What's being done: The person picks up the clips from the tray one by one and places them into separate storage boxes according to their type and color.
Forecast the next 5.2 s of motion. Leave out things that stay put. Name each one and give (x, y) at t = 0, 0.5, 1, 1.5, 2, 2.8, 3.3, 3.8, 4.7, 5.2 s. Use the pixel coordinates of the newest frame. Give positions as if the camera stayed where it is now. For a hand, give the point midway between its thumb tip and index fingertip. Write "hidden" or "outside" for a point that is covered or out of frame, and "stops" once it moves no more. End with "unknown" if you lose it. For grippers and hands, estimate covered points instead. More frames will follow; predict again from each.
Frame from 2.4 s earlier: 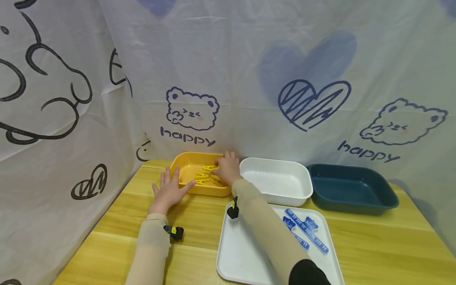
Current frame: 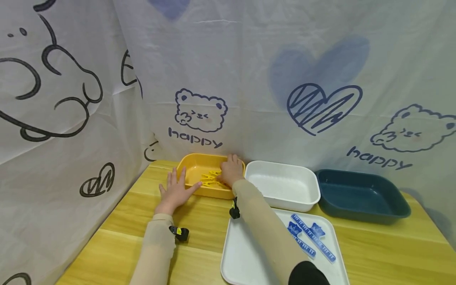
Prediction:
right hand: (218, 173) (220, 170) (225, 169) (232, 172) (242, 178) (272, 190) (292, 204) (307, 218) (319, 243) (322, 250)

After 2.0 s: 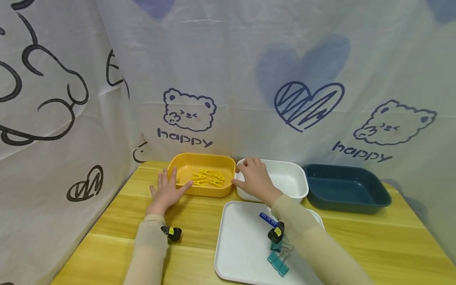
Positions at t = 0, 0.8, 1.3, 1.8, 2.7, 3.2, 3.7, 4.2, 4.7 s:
long blue piano-pattern clip: (302, 228) (302, 228) (302, 228) (302, 228) (302, 228) (303, 228) (302, 227) (303, 223) (306, 218)
right hand: (232, 176) (262, 186) (282, 199) (296, 212) (308, 235) (310, 241) (314, 239) (313, 231) (317, 224)

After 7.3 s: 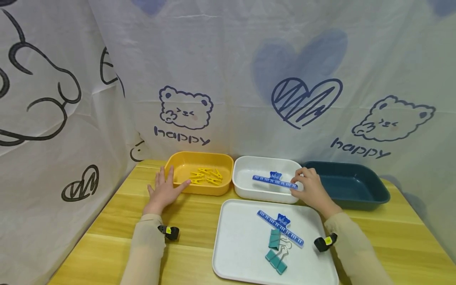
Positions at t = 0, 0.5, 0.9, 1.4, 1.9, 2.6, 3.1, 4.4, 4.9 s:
long blue piano-pattern clip: (275, 182) (268, 185) stops
right hand: (286, 185) (279, 184) (277, 186) (278, 188) (279, 189) (279, 186) (284, 186) (295, 222) (292, 233)

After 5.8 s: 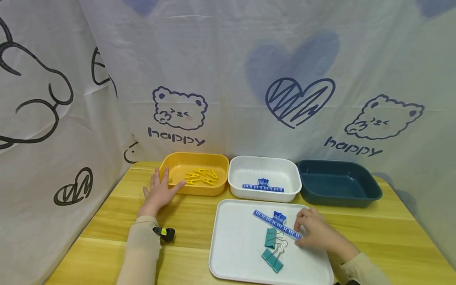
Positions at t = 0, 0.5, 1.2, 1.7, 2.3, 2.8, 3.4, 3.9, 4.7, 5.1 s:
long blue piano-pattern clip: (277, 225) (277, 220) (280, 212) (282, 205) (286, 194) (283, 186) (274, 177) (269, 173) (266, 176) (266, 176)
right hand: (291, 234) (293, 224) (295, 216) (298, 209) (301, 200) (297, 191) (288, 181) (281, 176) (278, 179) (278, 179)

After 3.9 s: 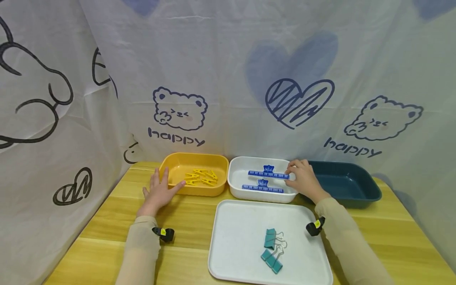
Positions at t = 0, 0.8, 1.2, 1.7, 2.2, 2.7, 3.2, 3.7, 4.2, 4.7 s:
right hand: (281, 177) (278, 180) (278, 180) (278, 181) (279, 183) (277, 178) (279, 178) (282, 186) (275, 203) (269, 221)

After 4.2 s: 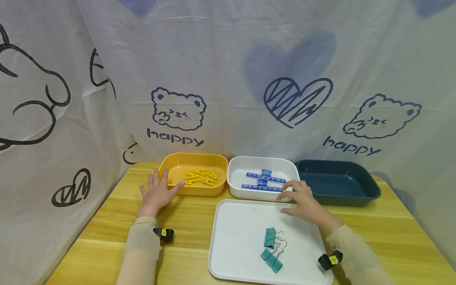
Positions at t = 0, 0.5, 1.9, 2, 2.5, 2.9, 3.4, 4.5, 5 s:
teal binder clip: (270, 237) (270, 237) (275, 234) (276, 233) (283, 225) (290, 218) (301, 205) (319, 181) (320, 180)
right hand: (275, 202) (269, 220) (275, 227) (276, 226) (283, 220) (290, 215) (300, 203) (318, 183) (319, 181)

